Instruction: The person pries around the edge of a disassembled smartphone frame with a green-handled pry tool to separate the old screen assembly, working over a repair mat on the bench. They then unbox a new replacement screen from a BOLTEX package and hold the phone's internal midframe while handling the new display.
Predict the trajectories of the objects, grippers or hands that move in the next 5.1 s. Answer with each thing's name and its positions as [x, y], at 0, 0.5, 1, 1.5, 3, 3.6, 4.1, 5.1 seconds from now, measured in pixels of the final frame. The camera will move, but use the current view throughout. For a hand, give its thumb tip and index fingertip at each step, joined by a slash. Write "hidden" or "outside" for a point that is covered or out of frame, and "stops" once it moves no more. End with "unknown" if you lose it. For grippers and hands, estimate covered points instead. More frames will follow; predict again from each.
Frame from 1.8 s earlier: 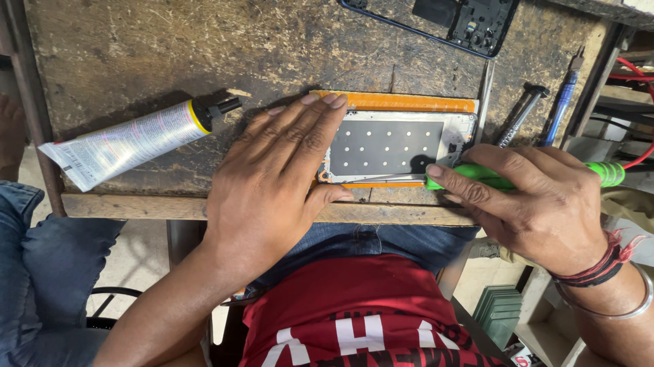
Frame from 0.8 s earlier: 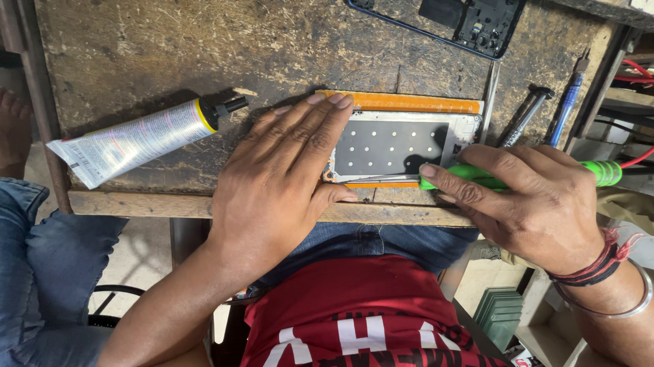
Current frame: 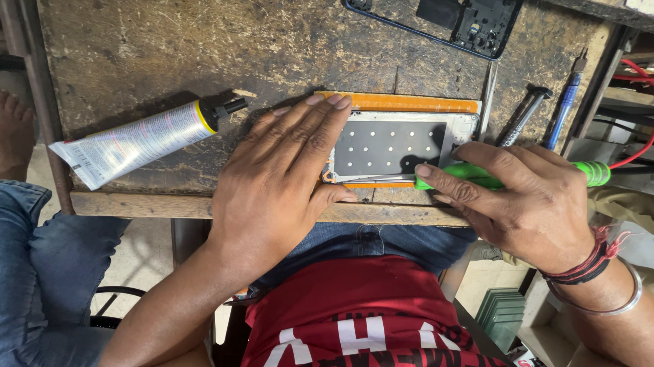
green-handled pry tool: [478, 176] [477, 180] [474, 180] [475, 181] [558, 169] [544, 187] [474, 214] [477, 206]
smartphone midframe: [388, 146] [388, 147] [389, 146] [389, 146] [436, 189] [369, 123] [325, 120] [341, 146]
left hand: [352, 198]/[340, 101] [352, 200]/[341, 100] [354, 202]/[342, 99] [354, 201]/[343, 99] [409, 242]/[403, 146] [398, 154]/[413, 130] [362, 148]/[351, 76] [378, 178]/[370, 106]
right hand: [442, 204]/[418, 173] [442, 204]/[420, 174] [438, 201]/[419, 176] [439, 203]/[422, 175] [498, 183]/[516, 157] [518, 201]/[536, 156] [458, 217]/[476, 182] [462, 209]/[477, 176]

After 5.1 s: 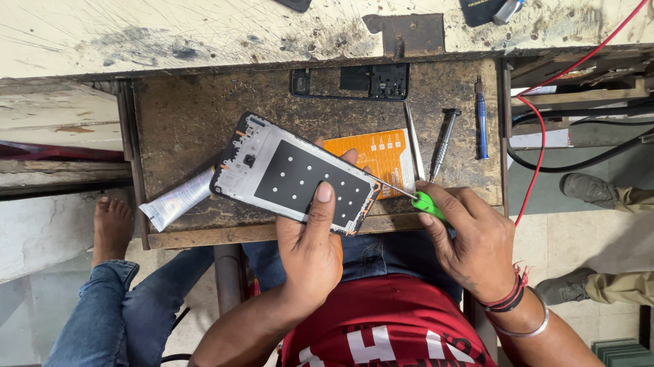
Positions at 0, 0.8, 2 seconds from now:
green-handled pry tool: [430, 207] [426, 206] [416, 200]
smartphone midframe: [296, 174] [305, 182] [334, 196]
left hand: [323, 190]/[313, 148] [332, 196]/[337, 165] [358, 214]/[367, 197]
right hand: [421, 213]/[421, 183] [416, 213]/[416, 183] [408, 207]/[409, 175]

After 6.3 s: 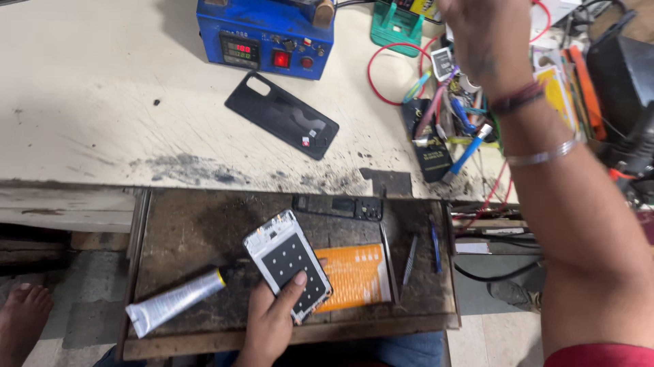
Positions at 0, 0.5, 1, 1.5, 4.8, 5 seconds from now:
smartphone midframe: [287, 265] [344, 347] [339, 320] [336, 284] [330, 250] [320, 248]
left hand: [302, 273]/[312, 260] [344, 360]/[356, 358] outside/[333, 300] [304, 310]/[343, 258] [329, 250]/[357, 214] [335, 272]/[344, 205]

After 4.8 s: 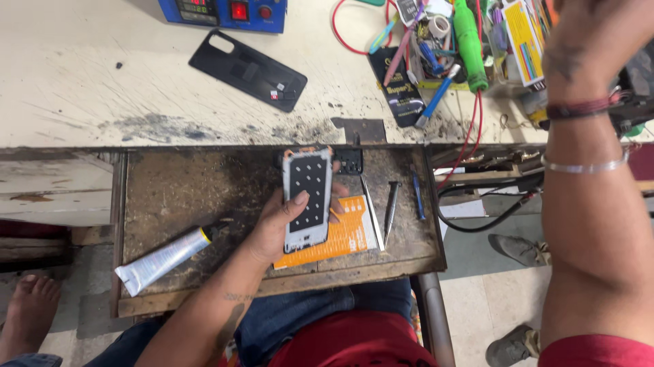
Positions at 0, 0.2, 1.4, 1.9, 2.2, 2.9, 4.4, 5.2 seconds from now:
smartphone midframe: [308, 199] [295, 195] [71, 211] outside [243, 264] [328, 305] [294, 239] [286, 234]
white BOLTEX package: hidden [517, 42] [226, 243] [87, 71] [87, 71] hidden hidden hidden
BOLTEX replacement screen with yellow back: hidden hidden [356, 241] [367, 235] [382, 223] [411, 252] [366, 236] [341, 241]
left hand: [304, 195]/[333, 166] [310, 212]/[318, 155] [170, 296]/[143, 161] outside [246, 283]/[257, 196] [328, 331]/[353, 268] [262, 248]/[298, 205] [271, 252]/[306, 220]
right hand: outside [557, 82]/[551, 78] [391, 253]/[379, 236] [401, 247]/[391, 231] [421, 229]/[414, 214] [446, 244]/[411, 213] [361, 283]/[362, 244] [352, 284]/[346, 250]

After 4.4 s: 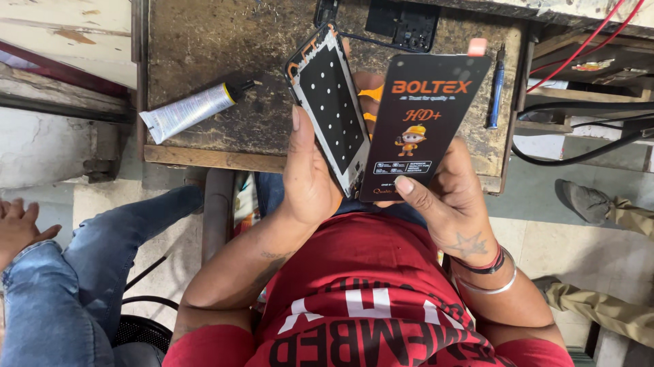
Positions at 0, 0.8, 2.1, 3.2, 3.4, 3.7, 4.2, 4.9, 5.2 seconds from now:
smartphone midframe: [331, 110] [323, 107] [328, 104] [345, 149] [347, 153] [339, 150] [349, 160] [363, 169] [370, 171]
BOLTEX replacement screen with yellow back: [421, 127] [388, 128] [370, 120] [351, 147] [352, 152] [342, 153] [350, 161] [364, 171] [370, 174]
left hand: [290, 110]/[344, 69] [302, 123]/[350, 95] [314, 124]/[371, 111] [293, 142]/[372, 89] [301, 146]/[377, 103] [286, 135]/[366, 98] [334, 146]/[384, 115] [364, 164]/[389, 142] [375, 178]/[393, 166]
right hand: [401, 181]/[413, 137] [389, 180]/[392, 141] [382, 169]/[375, 135] [363, 193]/[392, 128] [361, 193]/[390, 131] [387, 185]/[387, 162] [384, 199]/[371, 187] stops

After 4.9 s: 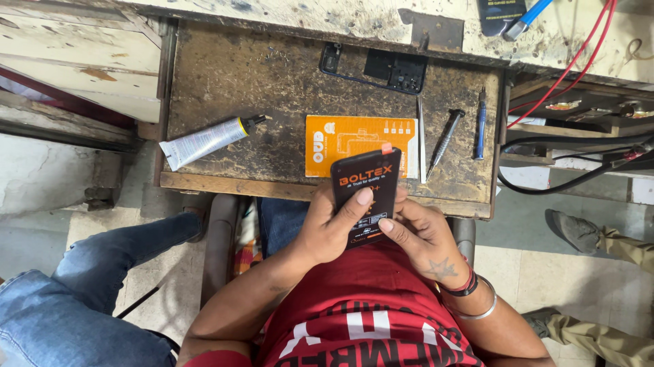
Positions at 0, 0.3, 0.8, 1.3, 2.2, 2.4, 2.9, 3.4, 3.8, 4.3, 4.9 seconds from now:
smartphone midframe: [365, 196] [371, 197] [379, 202] [375, 209] [365, 217] [367, 223] [368, 224] [370, 222] [344, 199] [366, 170] [347, 170]
BOLTEX replacement screen with yellow back: [366, 198] [371, 201] [379, 207] [375, 214] [366, 221] [368, 227] [370, 232] [372, 229] [343, 201] [363, 176] hidden
left hand: [367, 191]/[389, 171] [377, 203]/[393, 193] [355, 213]/[395, 163] [353, 210]/[401, 180] [362, 213]/[395, 189] [362, 217]/[395, 198] [360, 223]/[392, 206] [356, 216]/[389, 203] [297, 168]/[335, 146] [382, 210]/[358, 141] [356, 194]/[356, 139]
right hand: [384, 224]/[374, 214] [382, 223]/[373, 213] [379, 226]/[370, 211] [377, 232]/[368, 215] [384, 233]/[383, 215] [392, 229]/[396, 211] [388, 227]/[399, 219] [387, 223]/[398, 218] [380, 237]/[382, 216] [403, 208]/[412, 190] [398, 216]/[406, 209]

